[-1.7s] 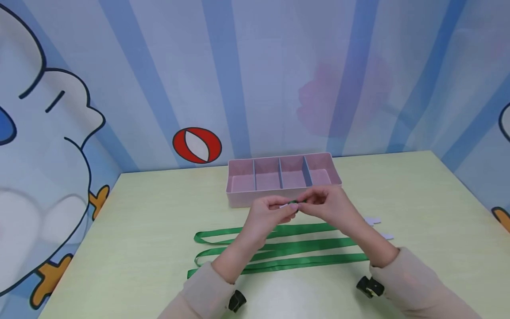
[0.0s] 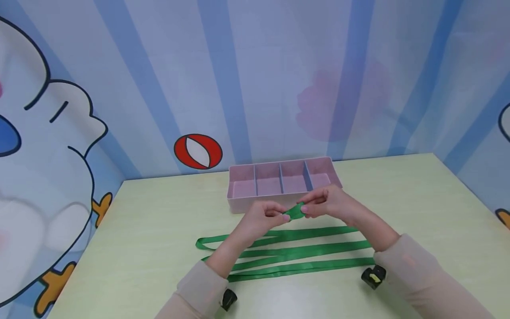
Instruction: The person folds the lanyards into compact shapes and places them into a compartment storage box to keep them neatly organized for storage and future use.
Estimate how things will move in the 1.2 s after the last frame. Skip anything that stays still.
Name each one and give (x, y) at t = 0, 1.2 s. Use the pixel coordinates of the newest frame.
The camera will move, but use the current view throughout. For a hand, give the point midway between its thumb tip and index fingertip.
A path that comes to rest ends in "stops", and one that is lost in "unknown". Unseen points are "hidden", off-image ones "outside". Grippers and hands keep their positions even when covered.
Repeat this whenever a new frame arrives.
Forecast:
green lanyard with white clip: (295, 212) (269, 205)
left hand: (287, 211) (264, 206)
right hand: (296, 202) (331, 173)

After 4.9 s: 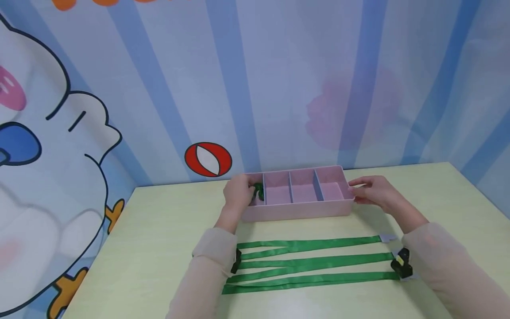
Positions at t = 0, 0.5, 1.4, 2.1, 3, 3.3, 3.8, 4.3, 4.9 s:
green lanyard with white clip: (299, 245) (299, 245) (297, 246) (296, 245) (295, 235) (295, 231) (295, 221) (294, 216) (300, 212)
left hand: (253, 185) (228, 186) (218, 241) (214, 244) (212, 235) (210, 232) (208, 222) (207, 215) (211, 214)
right hand: (340, 185) (351, 192) (362, 228) (365, 236) (373, 228) (373, 218) (378, 210) (378, 200) (389, 194)

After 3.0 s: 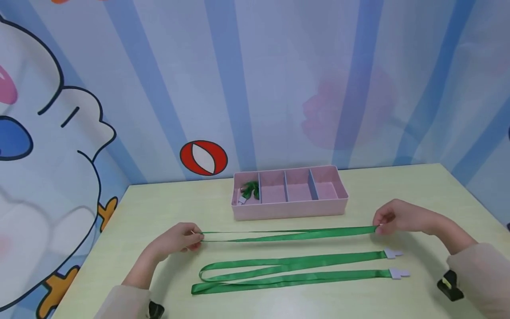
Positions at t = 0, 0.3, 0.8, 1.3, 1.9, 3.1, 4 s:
green lanyard with white clip: (290, 234) (289, 229) (290, 220) (288, 214) (295, 210) (300, 215) (296, 221)
left hand: (207, 233) (205, 230) (203, 220) (202, 214) (206, 213) (210, 209) (222, 192)
right hand: (366, 226) (367, 217) (371, 209) (371, 199) (382, 193) (386, 180) (368, 164)

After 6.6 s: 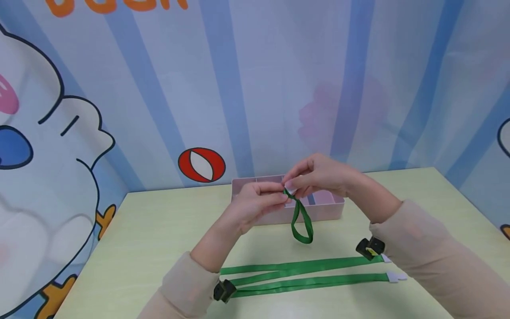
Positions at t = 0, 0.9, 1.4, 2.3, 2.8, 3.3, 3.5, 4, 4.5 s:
green lanyard with white clip: (301, 222) (294, 218) (299, 215) (291, 207) (293, 205) (291, 197) stops
left hand: (284, 190) (284, 189) (283, 184) (251, 192) (248, 197) stops
right hand: (283, 184) (284, 184) (291, 205) (323, 213) (332, 205) (334, 191) (332, 191) (327, 184) (327, 186)

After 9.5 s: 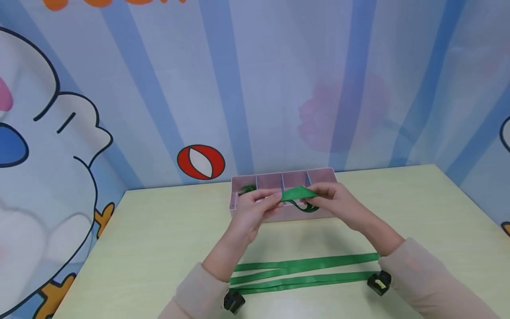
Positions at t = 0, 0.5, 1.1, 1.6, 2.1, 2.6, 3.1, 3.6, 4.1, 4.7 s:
green lanyard with white clip: (298, 196) (296, 202) (297, 211) (298, 210) (296, 208) (295, 208) (297, 211) stops
left hand: (278, 191) (278, 198) (275, 201) (276, 202) (275, 202) (275, 204) (280, 207) (285, 205) (287, 207) (294, 204)
right hand: (299, 194) (301, 195) (306, 207) (314, 207) (314, 203) (309, 198) (310, 204) (310, 205) (313, 205) (300, 206)

